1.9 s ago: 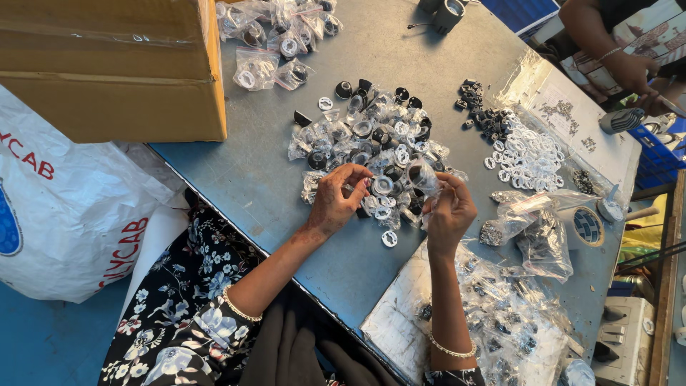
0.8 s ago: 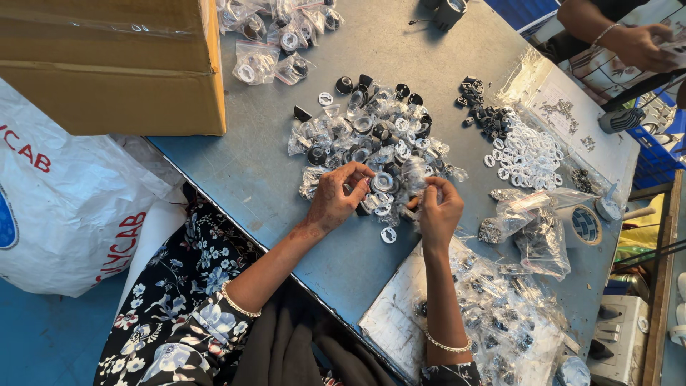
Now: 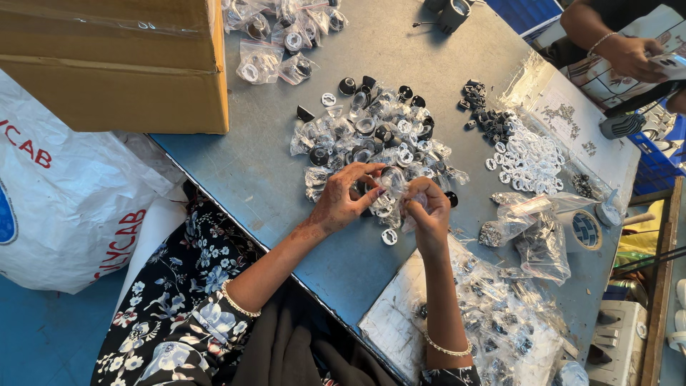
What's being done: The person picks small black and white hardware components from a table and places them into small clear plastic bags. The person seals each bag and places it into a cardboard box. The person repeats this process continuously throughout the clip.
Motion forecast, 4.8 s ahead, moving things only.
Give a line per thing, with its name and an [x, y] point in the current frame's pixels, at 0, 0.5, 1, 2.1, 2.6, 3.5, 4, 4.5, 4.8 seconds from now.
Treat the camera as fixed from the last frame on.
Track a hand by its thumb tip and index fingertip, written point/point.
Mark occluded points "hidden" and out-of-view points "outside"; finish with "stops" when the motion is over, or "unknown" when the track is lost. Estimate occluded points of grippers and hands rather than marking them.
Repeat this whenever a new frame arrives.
small clear zip bag: [394, 183] [396, 189] [408, 179] [430, 179] [426, 203] [341, 166] [313, 183] [239, 154] [226, 147]
left hand: [380, 190]/[384, 167] [385, 197]/[386, 175] [363, 175]/[371, 165] [377, 196]/[389, 177] [397, 220]/[401, 173] [347, 172]/[349, 151] [328, 178]/[331, 184] [247, 142]/[255, 153] [237, 139]/[248, 152]
right hand: [408, 202]/[410, 196] [409, 198]/[411, 193] [432, 188]/[427, 181] [447, 187]/[446, 180] [454, 187]/[441, 188] [388, 200]/[347, 180] [428, 181]/[462, 171] [407, 179]/[436, 175] [424, 181]/[451, 178]

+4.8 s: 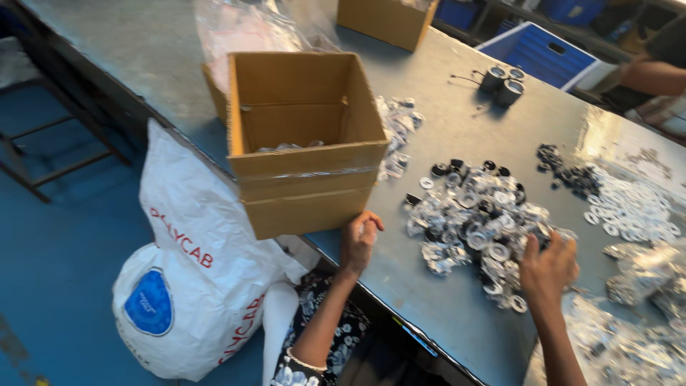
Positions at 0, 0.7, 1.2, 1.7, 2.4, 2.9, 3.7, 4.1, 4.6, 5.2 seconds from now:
small clear zip bag: [363, 228] [372, 230] [367, 225] [369, 221] [375, 220] [377, 223] hidden hidden [422, 207] [418, 216]
bunch of filled zip bags: [397, 120] [397, 120] [400, 118] [404, 112] [449, 110] [531, 236] [500, 307] [479, 276] [446, 258] [461, 264]
left hand: [373, 221]/[380, 230] [381, 225]/[388, 231] [378, 217]/[383, 224] [379, 215]/[385, 222] [387, 214]/[392, 218] [387, 214]/[397, 214] [456, 277]/[434, 231] [460, 241]/[443, 209] [436, 207]/[436, 195] [434, 213]/[434, 210]
right hand: [531, 240]/[556, 234] [464, 183]/[490, 158] [377, 134]/[380, 106] [390, 123]/[396, 103] [446, 93]/[451, 78] [519, 232]/[529, 214] [492, 315]/[499, 298] [474, 290]/[477, 273] [444, 258]/[448, 243] [488, 254]/[490, 239]

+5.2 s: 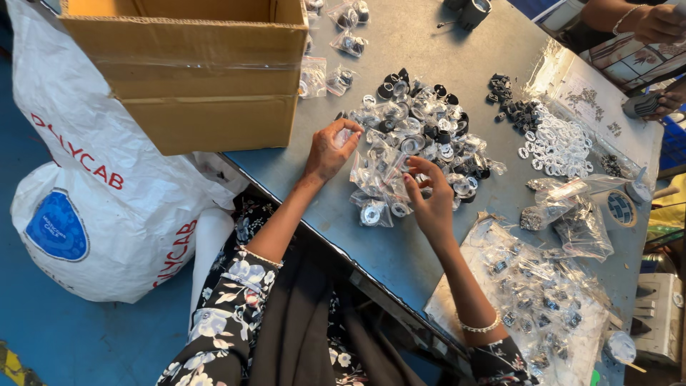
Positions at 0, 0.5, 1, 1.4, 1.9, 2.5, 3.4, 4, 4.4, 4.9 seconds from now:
small clear zip bag: [342, 137] [382, 189] [402, 241] [399, 237] [407, 237] [406, 238] [404, 238] [408, 240] [403, 236] [403, 236]
small clear zip bag: hidden [416, 186] [415, 233] [420, 236] [424, 231] [422, 230] stops
left hand: [358, 134]/[359, 131] [402, 190]/[403, 185] [424, 248]/[417, 243] [422, 243]/[420, 242] [428, 242]/[422, 242] [429, 244]/[420, 241] [424, 241]/[420, 240] [423, 240]/[410, 233] [421, 239]/[414, 237] [423, 238]/[416, 236]
right hand: [406, 177]/[410, 161] [431, 190]/[430, 192] [436, 236]/[423, 245] [432, 246]/[430, 239] [434, 240]/[427, 238] [432, 241]/[428, 239] [434, 241]/[426, 237] stops

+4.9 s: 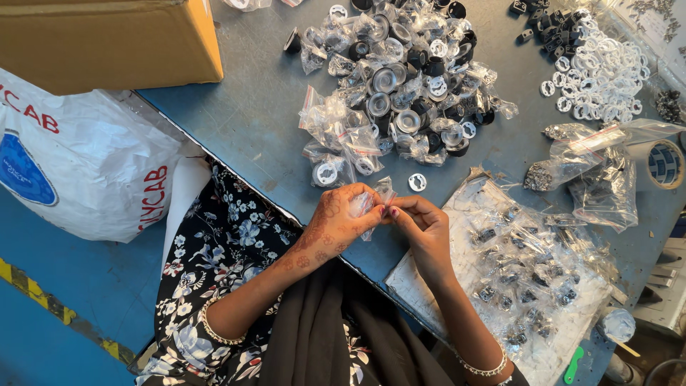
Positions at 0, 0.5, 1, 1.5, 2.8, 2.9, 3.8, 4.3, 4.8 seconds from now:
small clear zip bag: [360, 205] [362, 207] [362, 208] [363, 208] [366, 212] [367, 214] [368, 214] [369, 207] [376, 232]
small clear zip bag: [383, 195] [384, 194] [385, 194] [382, 193] [386, 195] [384, 196] [384, 198] [391, 213] [394, 208]
left hand: [384, 209]/[378, 204] [388, 212]/[379, 202] [388, 215]/[377, 204] [384, 212]/[374, 204] [389, 220]/[380, 204] [389, 221]/[379, 205] [389, 217]/[377, 212] [386, 216]/[380, 210] [384, 226]/[385, 214]
right hand: [395, 210]/[387, 206] [396, 211]/[389, 204] [392, 215]/[389, 207] [390, 217]/[385, 207] [397, 213]/[391, 209] [396, 212]/[391, 209] [396, 215]/[394, 213] [405, 217]/[403, 216] [404, 223]/[409, 222]

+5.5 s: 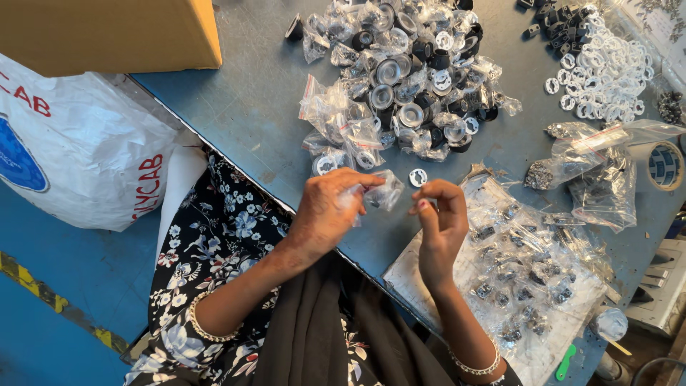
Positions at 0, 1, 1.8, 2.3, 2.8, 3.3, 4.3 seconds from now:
small clear zip bag: [348, 198] [356, 130] [395, 179] [427, 61] hidden hidden hidden
small clear zip bag: [384, 191] [423, 170] [447, 183] [441, 182] [403, 180] hidden hidden
small clear zip bag: hidden hidden hidden hidden hidden [368, 141] [394, 203]
round black plastic cap: hidden hidden [424, 172] [447, 52] stops
left hand: [361, 194]/[378, 183] [386, 135]/[380, 124] [427, 172]/[428, 169] [455, 68]/[440, 38] [424, 168]/[421, 160] [368, 153]/[365, 132] [392, 210]/[391, 209]
right hand: [423, 202]/[426, 192] [452, 184]/[447, 182] [461, 191]/[467, 178] [458, 192]/[460, 178] [426, 213]/[421, 174] [399, 218]/[387, 198] [403, 206]/[395, 217]

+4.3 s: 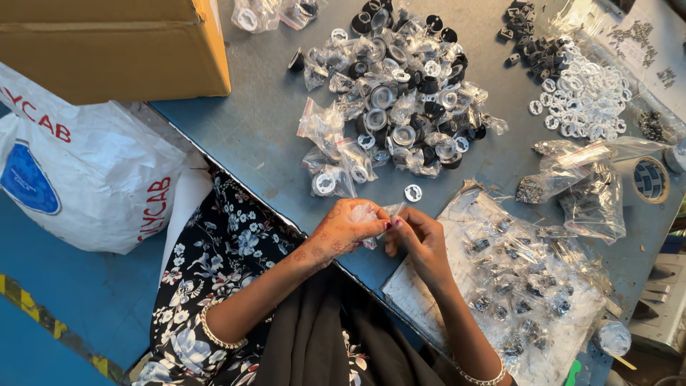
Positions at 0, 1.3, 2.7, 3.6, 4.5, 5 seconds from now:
small clear zip bag: [388, 218] [388, 215] [397, 202] [424, 192] [428, 158] [351, 160]
left hand: [386, 224]/[386, 224] [376, 215]/[377, 209] [380, 211]/[376, 202] [426, 186]/[415, 183] [429, 152]/[435, 145] [362, 126]/[359, 148]
right hand: [397, 220]/[390, 231] [400, 225]/[398, 237] [418, 206]/[419, 205] [443, 197]/[440, 188] [423, 206]/[443, 164] [419, 210]/[416, 192]

